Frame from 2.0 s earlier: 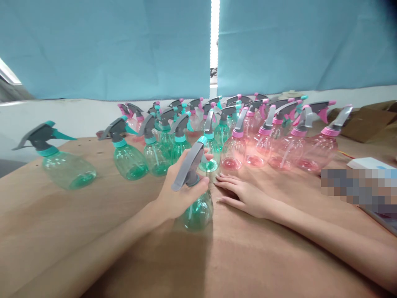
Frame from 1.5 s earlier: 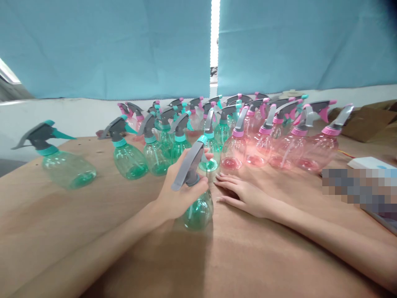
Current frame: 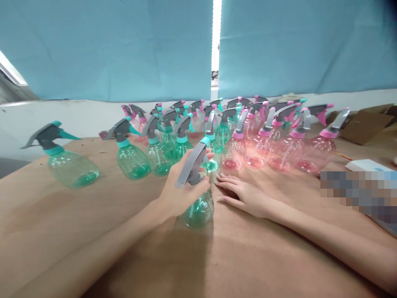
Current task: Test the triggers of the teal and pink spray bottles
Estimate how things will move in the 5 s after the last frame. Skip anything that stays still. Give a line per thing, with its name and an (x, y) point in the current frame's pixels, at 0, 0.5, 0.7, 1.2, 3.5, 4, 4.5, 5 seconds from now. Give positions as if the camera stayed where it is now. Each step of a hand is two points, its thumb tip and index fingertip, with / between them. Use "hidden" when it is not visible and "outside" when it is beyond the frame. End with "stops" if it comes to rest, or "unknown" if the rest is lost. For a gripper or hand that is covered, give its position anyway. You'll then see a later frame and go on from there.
teal spray bottle with grey head: (197, 194) (198, 193) (197, 193) (156, 203) hidden (101, 160) stops
teal spray bottle with grey head: (130, 154) (130, 154) (130, 154) (130, 154) (125, 171) (124, 185) (142, 200) (182, 205)
left hand: (208, 178)/(211, 152) (206, 177)/(208, 151) (206, 176)/(207, 150) (167, 186)/(157, 158) unknown
right hand: (220, 201)/(213, 184) (220, 199)/(214, 184) (219, 205)/(212, 187) (149, 244)/(158, 191) (110, 172)/(126, 154) (107, 190)/(123, 165) (141, 206)/(143, 189) (179, 215)/(184, 193)

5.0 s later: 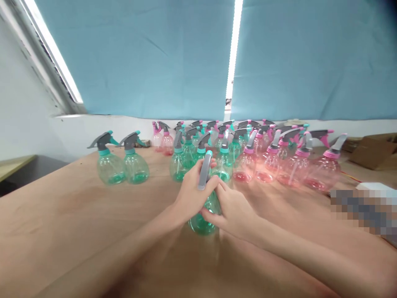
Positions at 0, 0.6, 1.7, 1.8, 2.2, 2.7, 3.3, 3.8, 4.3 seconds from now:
teal spray bottle with grey head: (203, 200) (218, 187) (217, 184) (217, 185) (218, 184) (218, 183) stops
left hand: (215, 177)/(217, 165) (221, 172)/(227, 162) (222, 173)/(229, 163) (222, 173)/(230, 163) (223, 173)/(229, 161) (223, 173)/(230, 160) (224, 172)/(229, 159) (222, 172)/(227, 165) (223, 175)/(229, 169)
right hand: (201, 208)/(204, 192) (233, 210)/(229, 192) (235, 208)/(229, 192) stops

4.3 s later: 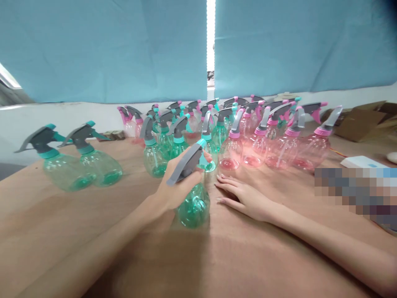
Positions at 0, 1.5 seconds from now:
left hand: (200, 173)/(207, 165) (205, 169)/(209, 157)

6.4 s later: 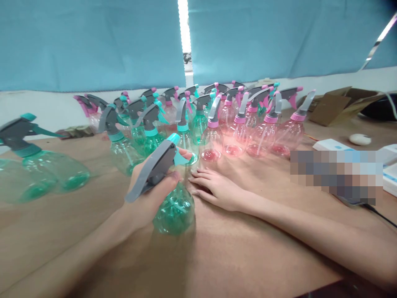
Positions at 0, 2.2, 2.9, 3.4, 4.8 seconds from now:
left hand: (181, 171)/(187, 153) (175, 177)/(181, 162) (176, 176)/(183, 160) (182, 177)/(186, 153) (180, 180)/(182, 162)

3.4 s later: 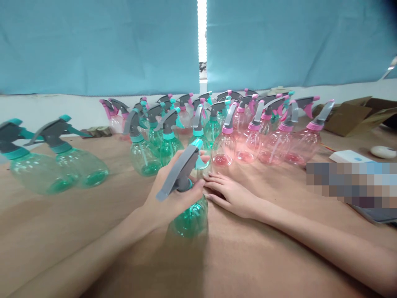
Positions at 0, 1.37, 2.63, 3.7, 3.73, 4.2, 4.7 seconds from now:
teal spray bottle with grey head: (188, 199) (190, 198) hidden (106, 172) (106, 171) (111, 163) (112, 156)
teal spray bottle with grey head: (143, 150) (143, 150) (143, 150) (143, 150) (143, 150) (141, 158) (136, 170)
left hand: (202, 179)/(205, 156) (200, 181)/(202, 165) unknown
right hand: (207, 197)/(199, 186) (207, 197)/(200, 185) (205, 196)/(199, 187) (128, 159)/(144, 139) (127, 158)/(145, 139) (127, 152)/(144, 150) (120, 166)/(139, 163)

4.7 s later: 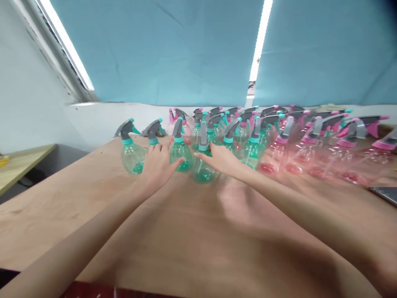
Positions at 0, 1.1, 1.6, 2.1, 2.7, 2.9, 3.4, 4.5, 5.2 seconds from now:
teal spray bottle with grey head: (204, 160) (221, 169) (221, 169) (221, 169) (218, 172) (221, 179) (257, 190) (268, 185) (264, 185)
left hand: (182, 157)/(173, 144) (371, 265)/(339, 213) (308, 221)/(294, 200) (312, 237)/(294, 208) (213, 173)/(202, 168) (230, 166)/(215, 149) (269, 172)/(272, 153) (274, 176)/(280, 169) (274, 170)/(275, 150)
right hand: (197, 154)/(205, 155) (274, 215)/(264, 191) (275, 210)/(268, 216) (263, 231)/(256, 228) (217, 195)/(221, 160) (220, 207)/(222, 169) (266, 217)/(256, 186) (270, 192)/(260, 179) (271, 193)/(260, 180)

